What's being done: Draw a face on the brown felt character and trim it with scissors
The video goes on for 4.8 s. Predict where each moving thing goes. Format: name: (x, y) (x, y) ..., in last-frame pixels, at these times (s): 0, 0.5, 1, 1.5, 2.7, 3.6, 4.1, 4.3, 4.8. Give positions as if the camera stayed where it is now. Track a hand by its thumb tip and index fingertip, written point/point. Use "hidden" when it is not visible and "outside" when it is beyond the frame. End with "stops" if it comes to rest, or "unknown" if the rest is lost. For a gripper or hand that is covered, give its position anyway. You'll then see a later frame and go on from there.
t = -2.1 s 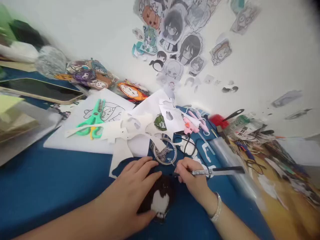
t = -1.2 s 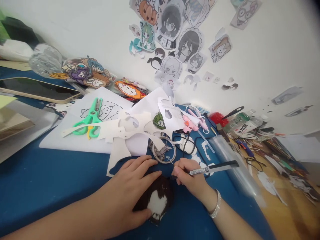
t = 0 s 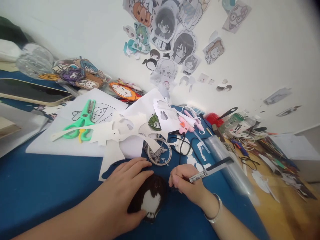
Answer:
brown felt character: (150, 197) (150, 197) (150, 197) (150, 191) stops
black pen: (202, 174) (201, 177) (203, 175) (202, 191) (202, 193) (202, 184) (201, 179) (205, 184) (200, 191)
left hand: (135, 205)/(156, 176) (136, 204)/(155, 176) (136, 203)/(154, 175) (140, 198)/(152, 172) (143, 198)/(151, 173) (144, 198)/(151, 172) (141, 197)/(152, 172) (142, 198)/(148, 177) (143, 196)/(146, 179)
right hand: (174, 177)/(184, 187) (171, 178)/(182, 188) (173, 176)/(183, 188) (165, 188)/(181, 196) (166, 185)/(181, 194) (170, 177)/(178, 191) (170, 174)/(179, 189) (172, 177)/(182, 192) (167, 185)/(180, 194)

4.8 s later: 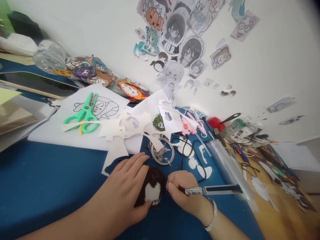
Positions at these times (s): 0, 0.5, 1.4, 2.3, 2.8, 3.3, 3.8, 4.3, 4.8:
brown felt character: (152, 187) (152, 187) (152, 187) (151, 188) (150, 188) (152, 192) (154, 200) stops
black pen: (202, 191) (203, 189) (203, 186) (203, 180) (202, 178) (205, 176) (204, 184) (195, 192) (195, 191)
left hand: (146, 193)/(149, 176) (147, 193)/(149, 176) (145, 192)/(150, 175) (146, 193)/(150, 175) (148, 194)/(149, 177) (145, 204)/(152, 173) (143, 210)/(157, 173) (149, 211)/(155, 172) (147, 212)/(155, 172)
right hand: (170, 183)/(182, 193) (171, 181)/(182, 193) (173, 177)/(181, 191) (174, 171)/(180, 185) (173, 169)/(179, 183) (175, 167)/(181, 181) (170, 176)/(178, 184) (161, 183)/(170, 195) (161, 184)/(170, 194)

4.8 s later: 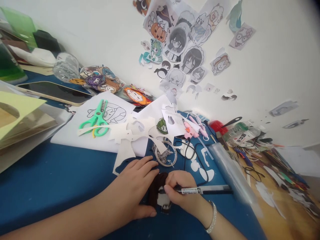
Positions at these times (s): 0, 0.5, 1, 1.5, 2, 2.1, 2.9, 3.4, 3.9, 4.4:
brown felt character: (158, 193) (158, 193) (158, 193) (158, 193) (158, 193) (158, 193) (158, 193) (164, 201) (178, 194) (179, 186)
black pen: (197, 191) (196, 188) (206, 183) (198, 191) (200, 185) (204, 180) (203, 173) (203, 170) (219, 175) (204, 183)
left hand: (152, 211)/(159, 173) (152, 215)/(159, 174) (148, 227)/(153, 182) (144, 205)/(153, 186) (146, 202)/(152, 186) (146, 203)/(153, 186) (146, 201)/(154, 188) (145, 200)/(153, 187) (151, 185)/(156, 176) (156, 167)/(156, 159)
right hand: (166, 184)/(173, 194) (165, 182)/(173, 192) (175, 171)/(181, 181) (164, 182)/(172, 192) (172, 173)/(179, 183) (174, 171)/(180, 182) (176, 169)/(183, 178) (179, 171)/(186, 180) (198, 156)/(189, 156) (179, 162)/(175, 160)

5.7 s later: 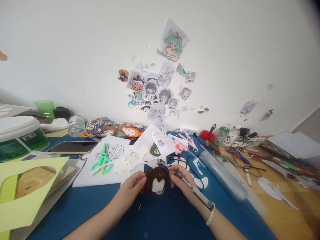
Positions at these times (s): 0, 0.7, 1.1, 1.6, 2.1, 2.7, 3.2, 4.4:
brown felt character: (157, 181) (159, 182) (160, 184) (159, 184) (159, 184) (160, 183) (154, 181) (151, 172)
black pen: (193, 189) (196, 192) (196, 193) (197, 192) (197, 192) (197, 193) (190, 200) (169, 209)
left hand: (150, 176)/(148, 184) (150, 182)/(150, 174) (151, 185)/(152, 171) (151, 184)/(151, 173) (151, 186)/(152, 179) (152, 184)/(153, 175) (148, 173)/(148, 170) (140, 167)/(140, 168)
right hand: (171, 176)/(169, 171) (171, 177)/(168, 171) (172, 174)/(168, 172) (170, 176)/(168, 173) (170, 176)/(168, 173) (171, 177)/(169, 173) (169, 183)/(165, 177) (155, 172)/(154, 174)

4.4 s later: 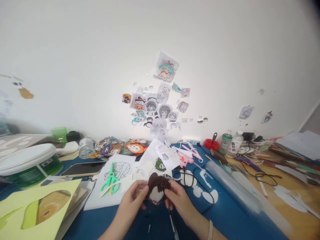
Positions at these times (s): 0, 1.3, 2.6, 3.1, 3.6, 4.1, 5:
brown felt character: (158, 188) (158, 183) (150, 183) (144, 179) (145, 177) (149, 179) (151, 186)
green scissors: (111, 179) (138, 183) (169, 186) (175, 174) (169, 183) (166, 193) (169, 192)
left hand: (147, 183)/(147, 185) (147, 182)/(148, 191) (151, 191)/(146, 172) (138, 179)/(138, 169) (140, 181)/(140, 171) (149, 191)/(140, 173) (152, 193)/(144, 170)
right hand: (162, 188)/(160, 190) (165, 185)/(158, 186) (181, 173)/(175, 182) (182, 175)/(181, 174) (168, 192)/(172, 183) (163, 202)/(158, 188) (173, 197)/(159, 196)

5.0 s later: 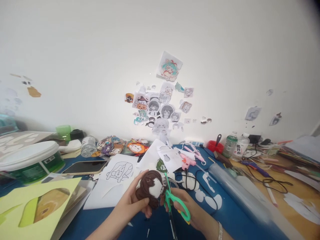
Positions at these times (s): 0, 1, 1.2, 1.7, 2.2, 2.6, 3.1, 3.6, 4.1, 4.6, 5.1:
brown felt character: (151, 188) (149, 195) (148, 196) (147, 196) (148, 198) (147, 198) (146, 198) (148, 200) (149, 201) stops
green scissors: (170, 196) (169, 206) (167, 205) (166, 206) (166, 211) (165, 212) (166, 214) (167, 215) (168, 218) (169, 218) (170, 215)
left hand: (152, 196)/(144, 171) (147, 194)/(149, 173) (150, 190)/(150, 177) (148, 188)/(148, 182) (150, 190)/(149, 185) (150, 190)/(147, 185) (149, 190)/(145, 183) (152, 193)/(147, 184) stops
right hand: (174, 202)/(159, 199) (171, 215)/(156, 210) (169, 216)/(157, 212) (168, 219)/(155, 212) (165, 223)/(154, 216) (165, 224)/(154, 219) (161, 232)/(160, 223) (163, 236)/(162, 223) (159, 234)/(160, 225) (164, 233)/(156, 218) (162, 229)/(158, 219)

